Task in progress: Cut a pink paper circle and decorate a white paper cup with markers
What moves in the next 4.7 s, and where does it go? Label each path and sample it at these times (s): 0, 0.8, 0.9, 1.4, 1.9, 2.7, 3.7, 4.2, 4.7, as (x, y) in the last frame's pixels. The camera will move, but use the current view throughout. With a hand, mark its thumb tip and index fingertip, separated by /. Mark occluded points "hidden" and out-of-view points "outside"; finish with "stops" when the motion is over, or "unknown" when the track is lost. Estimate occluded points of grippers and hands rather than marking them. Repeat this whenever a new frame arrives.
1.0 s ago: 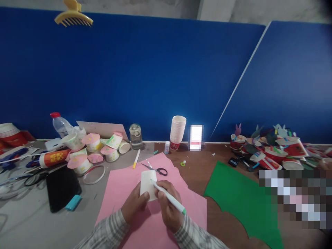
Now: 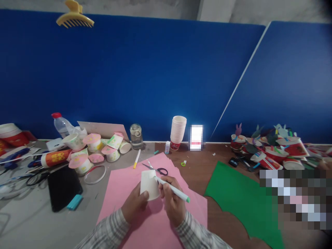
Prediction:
white marker with green end: (173, 189) (171, 193) (172, 193) (173, 188) (175, 189) (167, 207) (167, 198) stops
right hand: (166, 184)/(161, 181) (163, 187)/(158, 184) (164, 187)/(159, 183) (167, 184)/(161, 181) (171, 183)/(164, 176) (156, 201)/(153, 193) (158, 191)/(155, 186) stops

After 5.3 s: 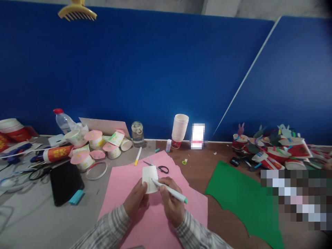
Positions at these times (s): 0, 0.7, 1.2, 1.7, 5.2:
white marker with green end: (171, 191) (173, 187) (173, 187) (177, 186) hidden
left hand: (147, 183)/(152, 186) (146, 182)/(152, 185) (141, 180)/(147, 188) (140, 178)/(146, 185) (127, 179)/(126, 166)
right hand: (162, 186)/(157, 184) (164, 181)/(159, 179) (164, 182)/(160, 181) (172, 181)/(166, 175) unknown

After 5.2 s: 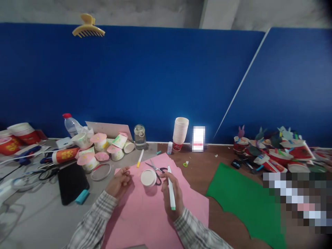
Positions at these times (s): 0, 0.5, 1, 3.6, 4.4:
white marker with green end: hidden hidden hidden (126, 167) (128, 159)
pale green marker cap: hidden hidden (130, 177) (135, 166) (124, 167)

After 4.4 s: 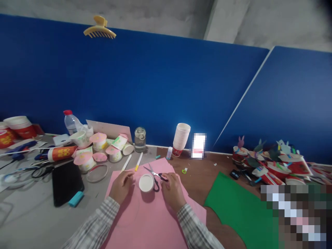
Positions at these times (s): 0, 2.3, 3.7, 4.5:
white paper cup: (147, 184) (159, 173) (163, 169) (163, 169)
white marker with yellow end: (139, 162) (141, 166) (166, 190) (167, 185)
yellow marker cap: (136, 168) hidden hidden (155, 191)
left hand: (134, 176)/(136, 173) (130, 167)/(130, 170) (158, 196)/(159, 203) (155, 192)/(156, 191)
right hand: (163, 181)/(160, 176) (163, 183)/(164, 173) (158, 188)/(158, 194) (163, 181)/(162, 186)

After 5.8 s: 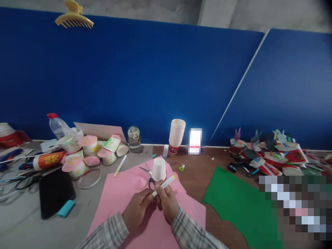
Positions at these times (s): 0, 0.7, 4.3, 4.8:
white marker with yellow end: (164, 185) (160, 183) (167, 192) (170, 193)
yellow marker cap: (151, 195) (149, 195) (161, 206) (162, 209)
left hand: (155, 196)/(156, 202) (154, 196)/(154, 194) unknown
right hand: (156, 184)/(156, 192) (155, 182)/(156, 186) (167, 177)/(161, 182) (168, 177)/(162, 185)

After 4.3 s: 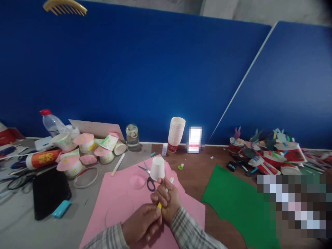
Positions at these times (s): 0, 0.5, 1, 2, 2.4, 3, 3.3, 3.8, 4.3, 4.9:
white paper cup: (158, 168) (158, 168) (158, 168) (156, 176) (153, 193) (149, 195) (147, 193) (148, 195) stops
white marker with yellow end: (166, 192) (170, 194) (194, 173) (170, 174) (167, 186) (170, 205) (172, 217) (170, 212) (170, 211) (170, 214)
yellow marker cap: (159, 206) (161, 210) (143, 198) hidden hidden hidden hidden hidden hidden hidden
right hand: (166, 176)/(160, 182) (167, 177)/(161, 185) (212, 162)/(199, 162) (161, 170)/(159, 166) (159, 185)/(153, 179) unknown

